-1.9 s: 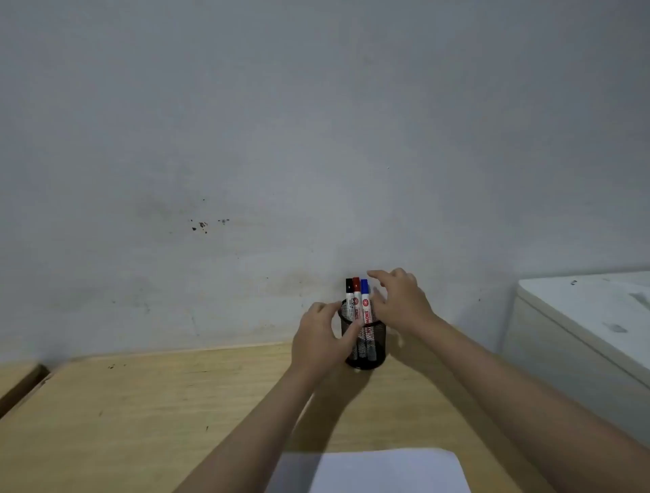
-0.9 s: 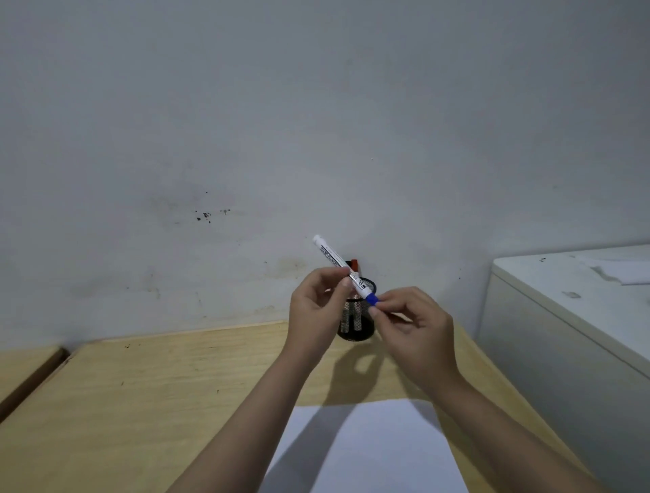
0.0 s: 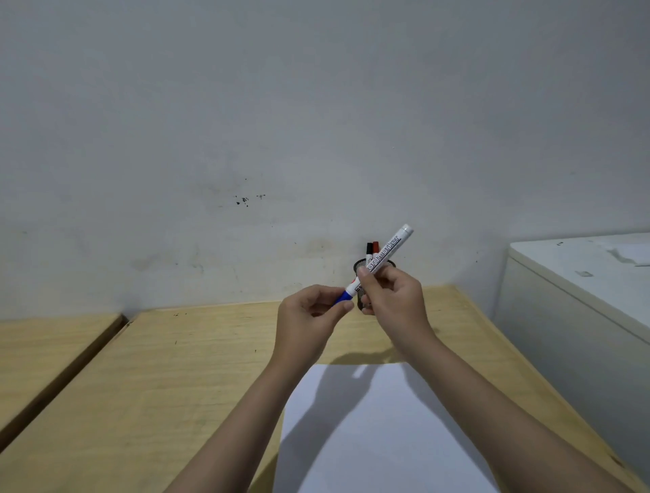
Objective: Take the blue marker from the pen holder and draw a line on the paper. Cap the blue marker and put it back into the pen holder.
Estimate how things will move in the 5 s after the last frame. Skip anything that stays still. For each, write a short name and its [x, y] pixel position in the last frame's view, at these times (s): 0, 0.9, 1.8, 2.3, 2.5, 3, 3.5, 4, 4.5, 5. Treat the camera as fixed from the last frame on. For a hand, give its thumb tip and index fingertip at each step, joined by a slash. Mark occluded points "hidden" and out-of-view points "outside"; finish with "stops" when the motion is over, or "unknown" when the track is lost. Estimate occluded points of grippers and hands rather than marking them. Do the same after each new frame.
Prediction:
blue marker: [375, 263] [398, 307] [329, 343] [322, 346] [321, 346] [321, 349] [340, 337] [348, 324] [341, 315] [346, 296]
blue marker cap: [343, 298] [303, 340] [299, 343] [299, 343] [299, 343] [299, 343] [299, 343] [298, 327] [305, 324] [307, 308]
left hand: [351, 304]/[349, 295] [303, 343]/[307, 335] [299, 381]/[296, 364] [295, 381]/[293, 364] [297, 382]/[293, 364] [297, 383]/[292, 365] [294, 340]/[296, 329] [301, 332]/[301, 324] [306, 330]/[309, 321] [311, 309]/[314, 305]
right hand: [361, 266]/[358, 282] [369, 305]/[371, 308] [307, 342]/[316, 347] [302, 349]/[316, 353] [301, 349]/[315, 353] [304, 355]/[316, 356] [326, 321]/[334, 331] [339, 311]/[342, 324] [329, 303]/[337, 321] [332, 283]/[342, 303]

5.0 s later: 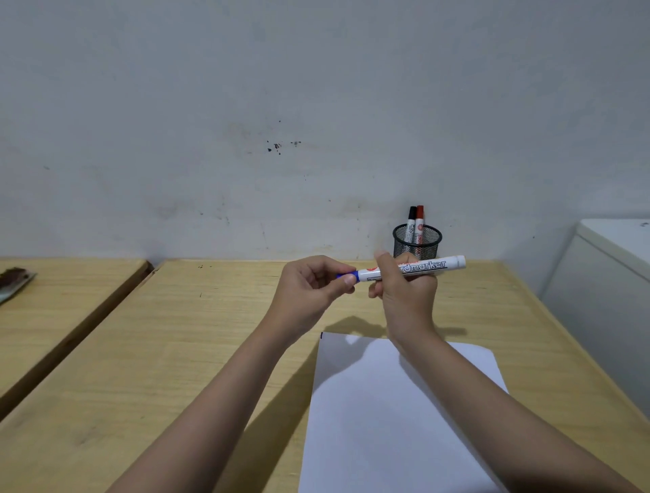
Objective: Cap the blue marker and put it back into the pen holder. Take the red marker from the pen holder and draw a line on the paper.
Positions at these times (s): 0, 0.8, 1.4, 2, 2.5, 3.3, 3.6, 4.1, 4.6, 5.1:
blue marker: [405, 269] [413, 262] [433, 230] [421, 243] stops
blue marker cap: [349, 276] [423, 220] [441, 199] [424, 215] stops
red marker: [418, 232] [418, 232] [418, 232] [418, 232] [421, 236] [405, 234] [410, 266] [418, 319] [433, 337] [455, 336]
red marker cap: [420, 211] [420, 211] [420, 211] [420, 211] [418, 232] [413, 286] [368, 294] [364, 349] [360, 359] [306, 305]
left hand: [352, 278]/[356, 273] [420, 224]/[409, 213] [424, 234]/[402, 226] [425, 236]/[406, 227] [425, 236]/[403, 227] [411, 242]/[403, 227] [401, 278]/[403, 263] [388, 359]/[384, 337] [356, 355]/[368, 360] [309, 309]/[311, 302]
right hand: [377, 250]/[389, 274] [421, 248]/[422, 211] [440, 212]/[438, 193] [415, 217]/[422, 207] [423, 219]/[418, 216] [427, 295]/[428, 287] [414, 261]/[413, 264] [404, 311]/[401, 322] [391, 344]/[385, 342] [416, 328]/[413, 333]

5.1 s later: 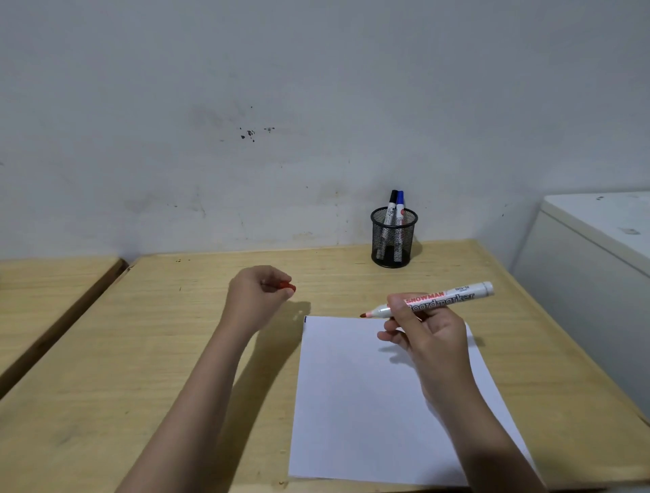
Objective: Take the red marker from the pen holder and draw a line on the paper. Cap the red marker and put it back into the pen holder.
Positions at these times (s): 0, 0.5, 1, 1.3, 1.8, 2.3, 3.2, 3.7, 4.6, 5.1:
red marker: [427, 302] [401, 285] [349, 289] [343, 293] [340, 294] [340, 294] [365, 278] [371, 257] [377, 245] [418, 174]
red marker cap: [287, 287] [295, 298] [297, 294] [297, 294] [297, 294] [297, 294] [303, 288] [322, 264] [352, 234] [431, 152]
left hand: [290, 290]/[291, 283] [293, 298]/[287, 282] [307, 325]/[306, 311] [308, 323]/[308, 311] [306, 323]/[307, 311] [305, 324]/[308, 312] [305, 290]/[307, 283] [320, 268]/[323, 257] [351, 229]/[347, 222] [392, 214]/[375, 206]
right hand: [390, 297]/[388, 302] [364, 284]/[365, 291] [319, 285]/[330, 294] [318, 290]/[332, 300] [313, 293]/[328, 302] [316, 300]/[327, 304] [346, 262]/[352, 278] [343, 242]/[349, 257] [360, 248]/[361, 222] [421, 165]/[432, 146]

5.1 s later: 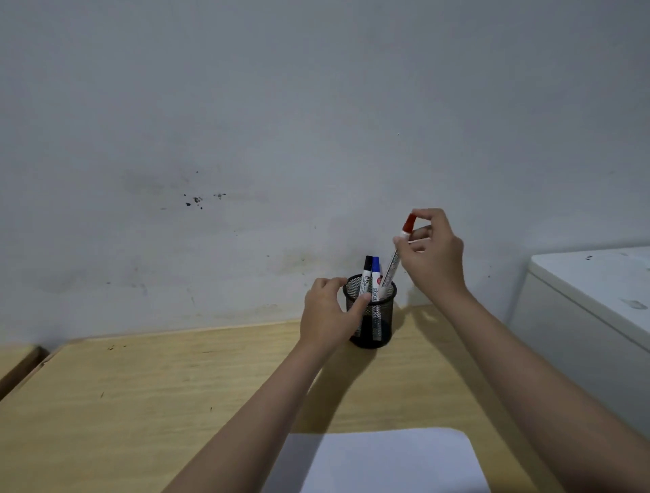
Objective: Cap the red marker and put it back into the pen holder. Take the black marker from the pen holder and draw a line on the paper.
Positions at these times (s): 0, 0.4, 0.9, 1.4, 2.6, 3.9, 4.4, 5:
red marker: [397, 255] [381, 296] [374, 302] stops
red marker cap: [409, 223] [384, 265] [377, 265] stops
black marker: [364, 291] [364, 291] [363, 297] [337, 311] [363, 367] [368, 388] [321, 409] [320, 408]
black marker cap: [368, 263] [368, 263] [368, 268] [381, 345] [307, 410] [280, 404] stops
left hand: [369, 292]/[349, 279] [366, 294]/[352, 281] [368, 294]/[350, 284] [357, 316]/[353, 301] [306, 429]/[313, 426] [272, 419]/[268, 400] [265, 474]/[262, 438] [264, 474]/[261, 439]
right hand: [400, 236]/[411, 215] [375, 279]/[374, 247] [362, 268]/[367, 264] [382, 354]/[391, 361] [333, 380]/[331, 390] [326, 390]/[334, 395] [279, 407]/[298, 421] [281, 410]/[299, 423]

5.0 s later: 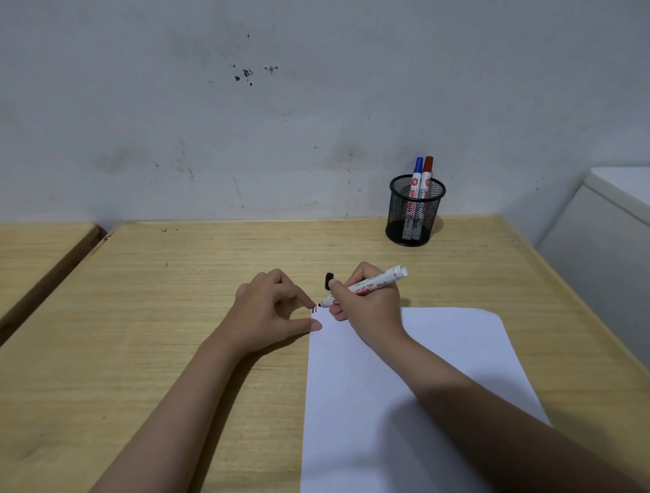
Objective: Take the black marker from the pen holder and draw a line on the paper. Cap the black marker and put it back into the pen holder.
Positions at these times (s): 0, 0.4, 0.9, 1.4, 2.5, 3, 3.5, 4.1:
black marker: [364, 288] [362, 287] [373, 285] [406, 262] [449, 265] [373, 206] [420, 194] [440, 171]
black marker cap: [329, 281] [329, 281] [329, 281] hidden [360, 258] [325, 233] [389, 185] [448, 140]
left hand: [322, 326]/[315, 304] [321, 325]/[316, 303] [322, 325]/[315, 304] [338, 279]/[345, 265] [359, 261]/[363, 253] [328, 241]/[328, 230] [396, 173]/[381, 169] [411, 186]/[392, 177]
right hand: [334, 282]/[349, 294] [332, 285]/[348, 293] [343, 277]/[356, 286] [385, 235]/[386, 249] [395, 247]/[423, 268] [398, 212]/[432, 231] [405, 187]/[401, 160] [446, 151]/[452, 130]

